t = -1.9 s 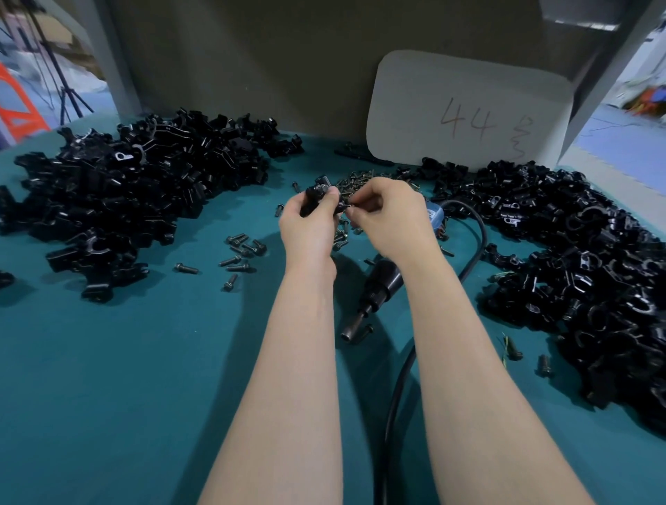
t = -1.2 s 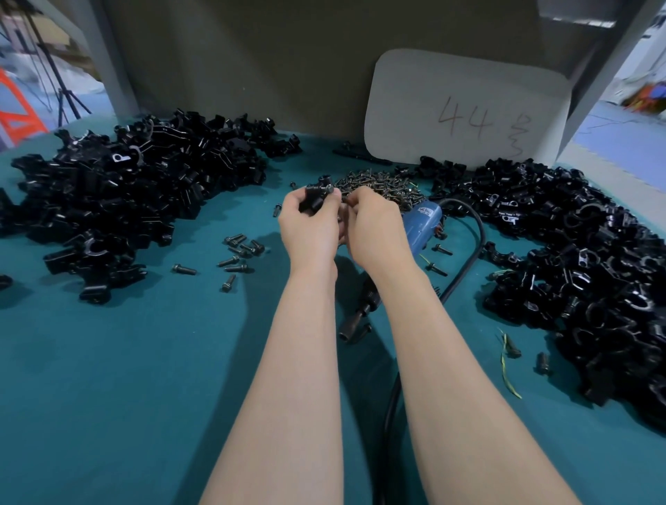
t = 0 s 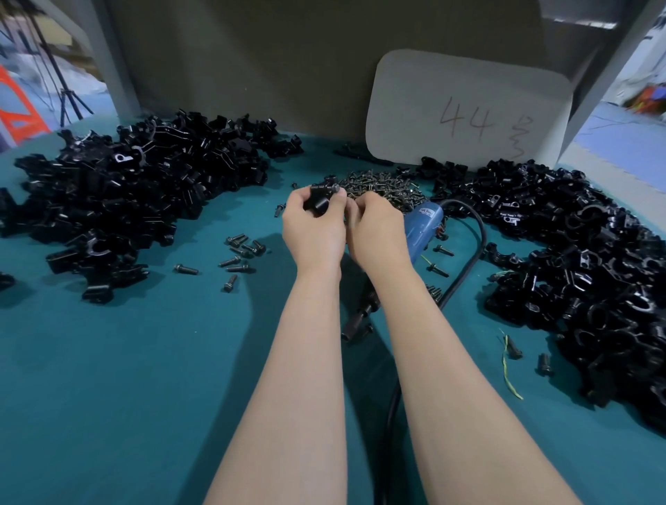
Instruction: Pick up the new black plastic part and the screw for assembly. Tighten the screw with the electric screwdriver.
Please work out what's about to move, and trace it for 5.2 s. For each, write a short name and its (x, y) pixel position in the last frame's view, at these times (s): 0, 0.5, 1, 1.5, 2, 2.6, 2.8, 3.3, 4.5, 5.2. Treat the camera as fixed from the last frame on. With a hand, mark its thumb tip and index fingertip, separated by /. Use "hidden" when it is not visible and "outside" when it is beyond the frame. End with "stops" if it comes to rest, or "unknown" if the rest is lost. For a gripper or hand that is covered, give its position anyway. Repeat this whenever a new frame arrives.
black plastic clamp: (321, 199) (322, 200) (316, 200) (322, 200) (331, 187) (330, 204) (330, 206) (310, 211) (312, 216) (316, 219)
blue corded electric screwdriver: (405, 254) (405, 254) (405, 254) (405, 254) (405, 254) (400, 248) (419, 206) (420, 203) (444, 208) (464, 204)
small metal screw: (342, 199) (344, 203) (346, 207) hidden hidden hidden hidden hidden (326, 212) (330, 215)
left hand: (339, 189)/(327, 190) (339, 189)/(326, 190) (336, 189)/(322, 190) (339, 190)/(326, 192) (351, 179)/(338, 178) (333, 190)/(338, 196) (331, 192)/(337, 197) (328, 206)/(321, 214) (322, 211)/(314, 214) (329, 219)/(319, 221)
right hand: (349, 191)/(349, 215) (348, 201)/(347, 207) (344, 205)/(342, 203) (356, 198)/(351, 204) (360, 182)/(355, 224) (384, 228)/(423, 225) (413, 187)/(425, 197) (419, 181)/(423, 182) (485, 167)/(457, 184) (515, 166)/(482, 179)

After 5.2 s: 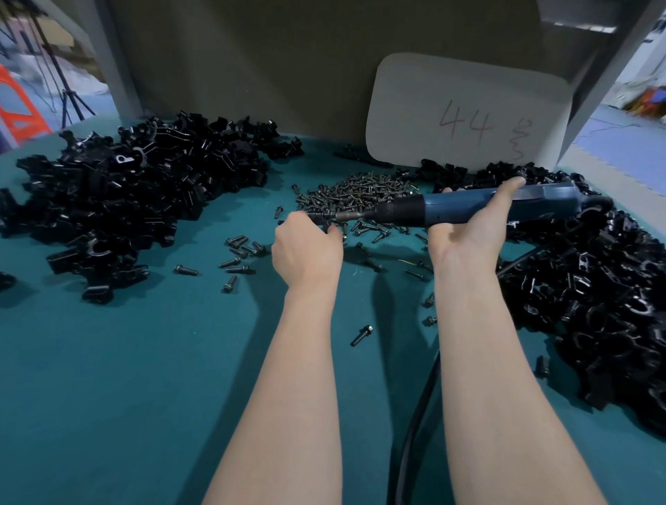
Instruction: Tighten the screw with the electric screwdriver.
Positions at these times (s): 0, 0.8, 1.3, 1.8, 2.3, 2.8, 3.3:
blue corded electric screwdriver: (463, 207) (475, 183) (478, 183) (473, 188) (472, 183) (472, 179) (473, 177)
right hand: (514, 170)/(482, 182) (510, 160)/(498, 169) (512, 162)/(500, 173) (523, 159)/(508, 171) (512, 148)/(507, 157) (513, 148)/(509, 153) (494, 149)/(492, 152)

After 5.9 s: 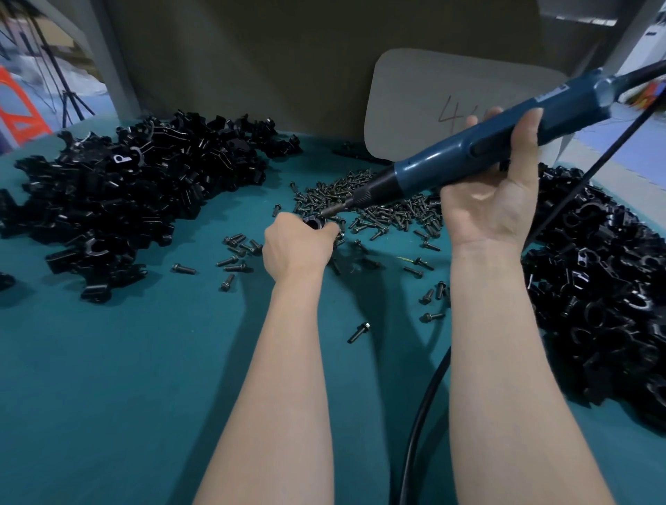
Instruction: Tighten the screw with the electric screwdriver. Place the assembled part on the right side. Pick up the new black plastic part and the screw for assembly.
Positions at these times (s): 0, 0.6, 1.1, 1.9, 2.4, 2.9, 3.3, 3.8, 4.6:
black plastic clamp: (312, 222) (310, 220) (282, 200) (327, 209) (323, 207) (325, 203) (318, 209) stops
blue corded electric screwdriver: (468, 152) (469, 166) (457, 195) (396, 255) (396, 255) (396, 255) (396, 255) (396, 255) (423, 207)
left hand: (328, 219)/(315, 231) (325, 220)/(314, 228) (299, 196)/(297, 201) (334, 207)/(321, 199) (327, 210)/(315, 209) (328, 206)/(304, 187) (325, 204)/(310, 201) (322, 230)/(310, 225) (338, 201)/(331, 206)
right hand: (499, 99)/(498, 115) (509, 137)/(493, 135) (469, 150)/(477, 177) (334, 193)/(340, 212) (330, 190)/(333, 203) (338, 196)/(337, 189) (350, 197)/(342, 203) (275, 184)/(280, 181) (427, 181)/(431, 186)

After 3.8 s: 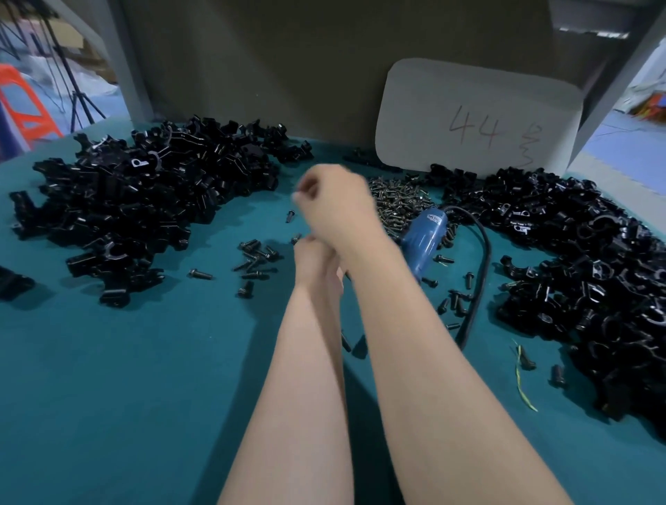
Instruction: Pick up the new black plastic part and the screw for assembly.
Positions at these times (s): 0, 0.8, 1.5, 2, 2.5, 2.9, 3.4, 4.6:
black plastic clamp: (336, 218) (338, 219) (340, 219) (339, 219) (331, 221) (324, 222) (315, 213) (307, 224)
blue corded electric screwdriver: (413, 260) (443, 218) (456, 237) (452, 235) (450, 240) (464, 226) (480, 216) (495, 157)
left hand: (337, 237)/(328, 233) (355, 209)/(348, 214) (363, 207)/(347, 212) (360, 206)/(344, 212) (347, 206)/(329, 216) (337, 209)/(324, 219) (332, 196)/(320, 209) (320, 209)/(311, 226)
right hand: (294, 191)/(298, 189) (445, 191)/(448, 197) (461, 181)/(452, 204) (459, 183)/(449, 205) (466, 188)/(446, 207) (485, 182)/(478, 197) (510, 178)/(503, 202) (461, 139)/(506, 141)

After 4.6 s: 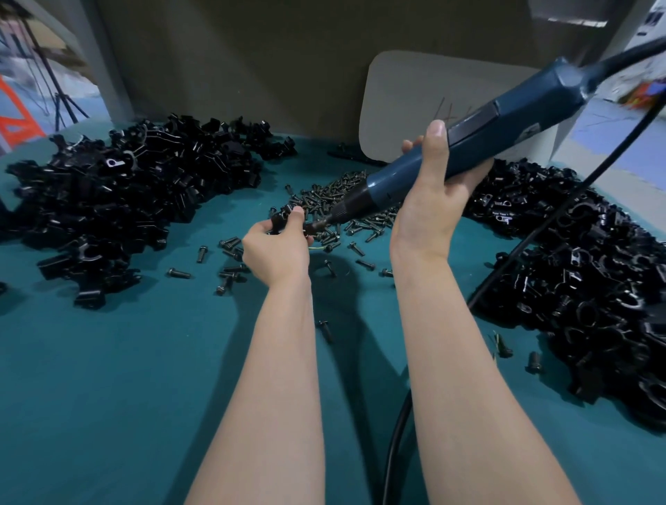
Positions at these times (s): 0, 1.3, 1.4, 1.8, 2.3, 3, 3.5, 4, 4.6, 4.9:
black plastic clamp: (286, 220) (323, 239) (324, 240) (323, 239) (313, 235) (292, 216) (279, 209) (292, 210) (306, 211) (272, 209)
blue corded electric screwdriver: (458, 146) (460, 127) (461, 130) (463, 132) (452, 133) (464, 160) (418, 222) (398, 259) stops
left hand: (299, 205)/(290, 222) (324, 224)/(326, 238) (326, 223)/(324, 237) (329, 221)/(320, 236) (314, 215)/(302, 231) (301, 198)/(289, 214) (278, 192)/(277, 206) (307, 199)/(295, 208) (326, 201)/(310, 204) (291, 201)/(274, 206)
right hand: (430, 129)/(476, 131) (465, 89)/(481, 73) (470, 94)/(491, 75) (476, 94)/(496, 74) (463, 88)/(458, 86) (484, 120)/(490, 131) (405, 181)/(439, 189) (386, 223)/(441, 212) (334, 212)/(327, 213) (326, 203)/(324, 199)

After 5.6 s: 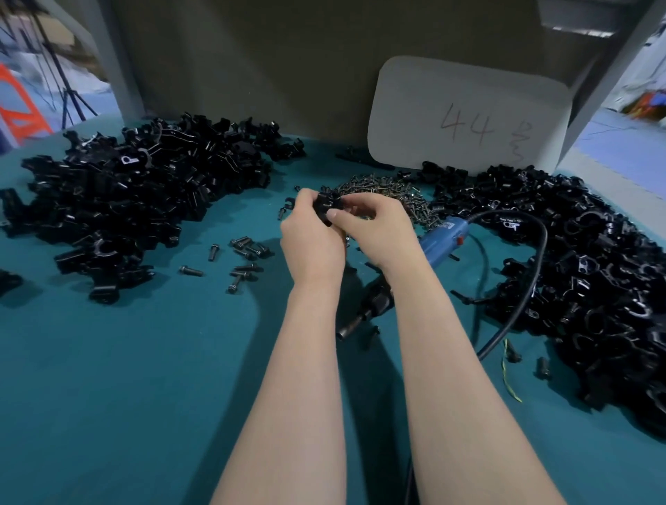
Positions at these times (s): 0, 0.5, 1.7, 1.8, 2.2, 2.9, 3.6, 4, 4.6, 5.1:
black plastic clamp: (328, 205) (346, 210) (321, 203) (321, 206) (340, 207) (356, 207) (356, 206) (355, 207) (338, 204) (350, 204)
small metal screw: hidden hidden (402, 198) (397, 191) hidden hidden hidden hidden (397, 193) (366, 197)
left hand: (324, 214)/(324, 202) (355, 210)/(348, 195) (337, 200)/(329, 202) (338, 203)/(324, 200) (349, 202)/(331, 187) (358, 208)/(351, 186) (362, 208)/(352, 188) (366, 204)/(354, 187) (357, 196)/(342, 191) (360, 200)/(352, 191)
right hand: (330, 208)/(339, 193) (354, 197)/(358, 200) (370, 198)/(375, 204) (378, 194)/(380, 190) (368, 192)/(365, 198) (354, 195)/(362, 209) (354, 195)/(361, 206) (357, 193)/(361, 206) (389, 186)/(380, 185) (366, 193)/(363, 191)

